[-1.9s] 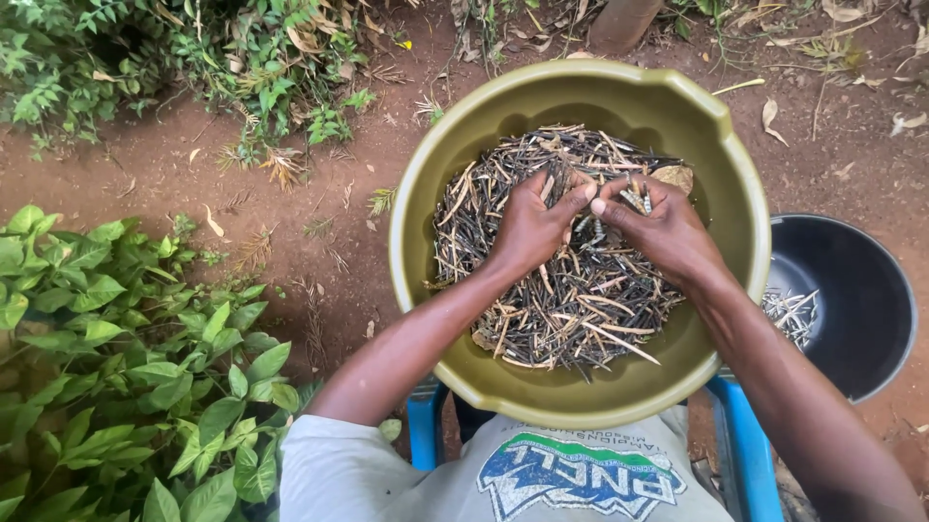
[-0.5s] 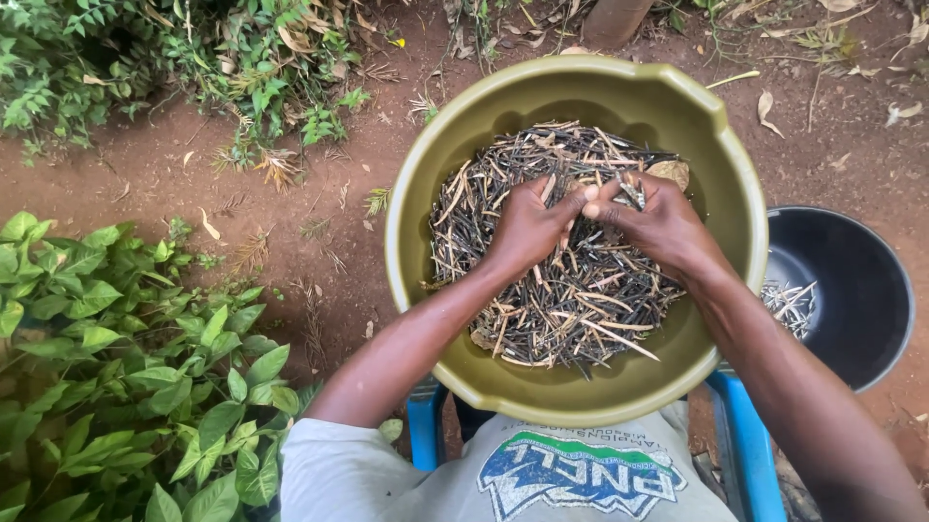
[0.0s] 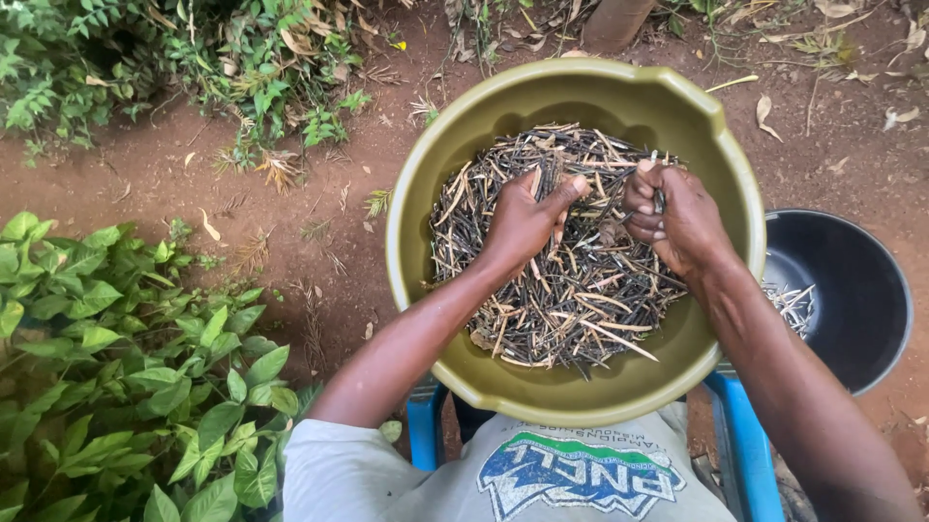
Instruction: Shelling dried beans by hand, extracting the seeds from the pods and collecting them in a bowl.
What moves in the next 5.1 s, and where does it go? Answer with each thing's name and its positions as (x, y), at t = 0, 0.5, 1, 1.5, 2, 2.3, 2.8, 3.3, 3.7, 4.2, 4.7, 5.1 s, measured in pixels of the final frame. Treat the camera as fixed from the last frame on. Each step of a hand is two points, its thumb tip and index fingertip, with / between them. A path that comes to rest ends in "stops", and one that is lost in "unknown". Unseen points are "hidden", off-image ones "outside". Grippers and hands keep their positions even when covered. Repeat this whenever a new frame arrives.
bunch of empty pod husks: (658, 191) (661, 189) (658, 186) (694, 169) (856, 280) hidden hidden hidden hidden hidden hidden hidden
left hand: (571, 183)/(568, 196) (578, 186)/(572, 197) (574, 177)/(569, 196) (567, 174)/(568, 189) (582, 183)/(524, 167) (602, 186)/(561, 170) (579, 199)/(571, 195) (581, 198)/(573, 194) (580, 202)/(572, 201) (581, 205)/(573, 205) (584, 207)/(574, 204) (576, 205)/(568, 191)
right hand: (639, 177)/(647, 191) (645, 161)/(623, 164) (632, 174)/(617, 153) (667, 159)/(650, 131) (857, 245)/(853, 247) (912, 259)/outside (597, 216)/(591, 200) (599, 209)/(591, 200) (598, 206)/(588, 199) (593, 211)/(594, 198) (597, 209)/(600, 193) (601, 208)/(604, 196)

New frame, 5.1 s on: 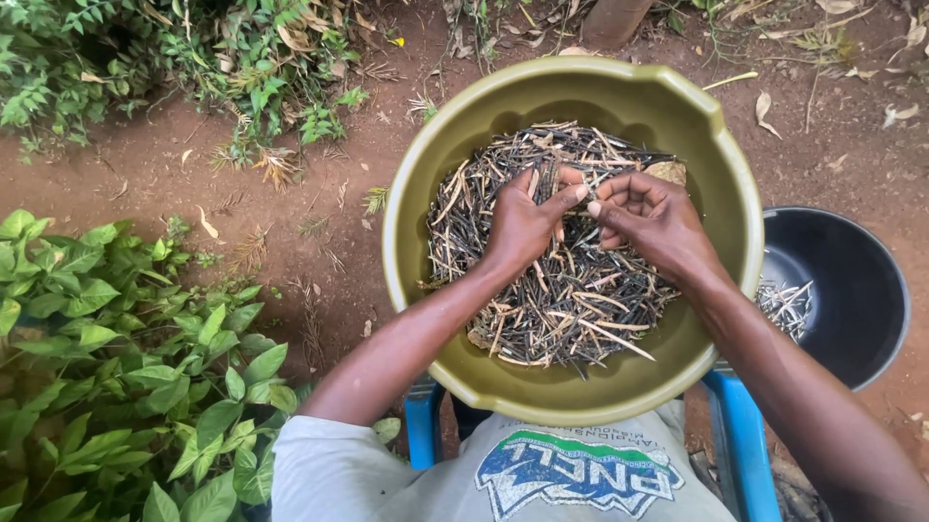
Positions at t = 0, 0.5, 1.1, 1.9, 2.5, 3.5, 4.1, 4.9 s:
bunch of dried bean pods: (544, 184) (546, 189) (549, 189) (547, 188) (545, 189) (586, 217) (526, 172) (539, 175)
left hand: (569, 207)/(561, 193) (571, 206)/(564, 203) (574, 204)/(570, 199) (575, 209)/(567, 199) (571, 207)/(567, 199) (598, 224)/(609, 195) (554, 157)/(560, 168) (555, 157)/(563, 181)
right hand: (594, 210)/(597, 198) (594, 215)/(590, 198) (598, 216)/(588, 196) (596, 213)/(598, 199) (602, 206)/(602, 195) (623, 183)/(577, 193) (635, 183)/(611, 190) (561, 226)/(567, 221)

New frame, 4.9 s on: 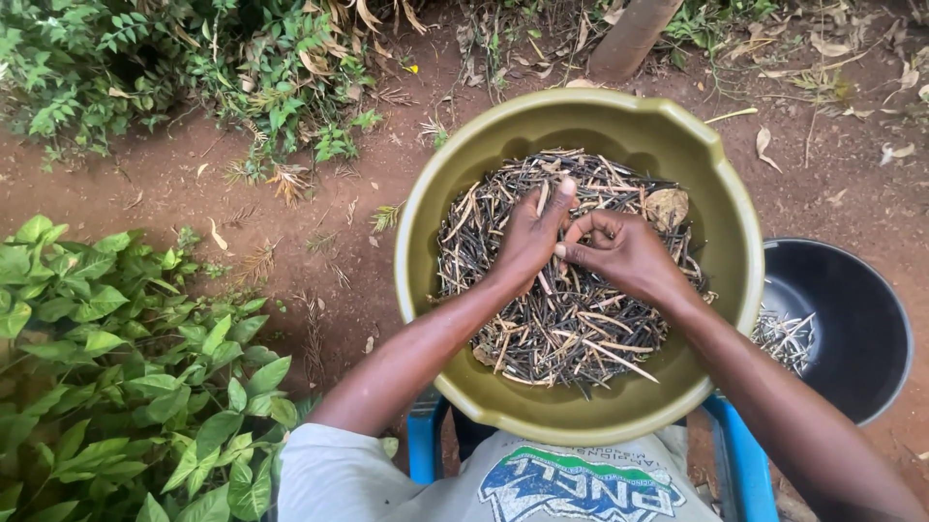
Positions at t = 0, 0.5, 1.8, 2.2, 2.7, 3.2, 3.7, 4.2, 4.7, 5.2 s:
bunch of dried bean pods: (549, 199) (552, 197) (553, 202) (552, 207) (554, 210) (553, 210) (554, 211) (554, 211) (570, 218) (552, 203)
left hand: (565, 182)/(571, 206) (578, 209)/(571, 207) (576, 219)/(563, 215) (582, 219)/(575, 214) (580, 228)/(576, 231) (577, 226)/(577, 226) (578, 227)/(578, 229) (574, 222)/(577, 225) (593, 239)/(595, 239) (582, 220)/(578, 214)
right hand: (569, 247)/(575, 243) (587, 241)/(583, 236) (591, 229)/(586, 222) (591, 229)/(590, 223) (593, 229)/(593, 223) (580, 219)/(578, 210) (588, 240)/(589, 226) (594, 226)/(589, 222) (607, 207)/(610, 201) (598, 224)/(601, 217)

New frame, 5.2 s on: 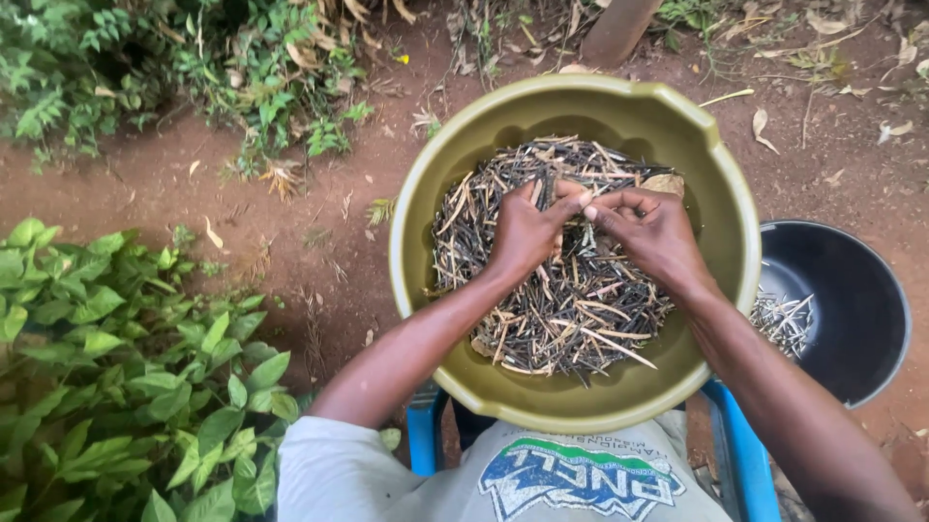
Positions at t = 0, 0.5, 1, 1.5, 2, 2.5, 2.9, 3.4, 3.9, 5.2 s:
bunch of dried bean pods: (544, 191) (545, 195) (541, 189) (546, 192) (543, 190) (538, 188) (537, 188) (524, 186) (535, 184) (551, 192)
bunch of empty pod husks: hidden hidden hidden hidden hidden hidden hidden (614, 197) (624, 197) (624, 222)
left hand: (575, 208)/(571, 202) (575, 210)/(571, 208) (570, 202)/(568, 195) (572, 213)/(569, 206) (574, 206)/(573, 201) (568, 201)/(564, 197) (570, 201)/(563, 201) (560, 204)/(551, 202) (560, 177)/(568, 196) (594, 199)/(580, 201)
right hand: (590, 212)/(594, 205) (588, 207)/(583, 203) (578, 215)/(574, 205) (587, 231)/(584, 226) (593, 215)/(583, 211) (583, 217)/(576, 217) (585, 215)/(576, 212) (598, 190)/(580, 179) (618, 189)/(598, 186) (592, 227)/(589, 239)

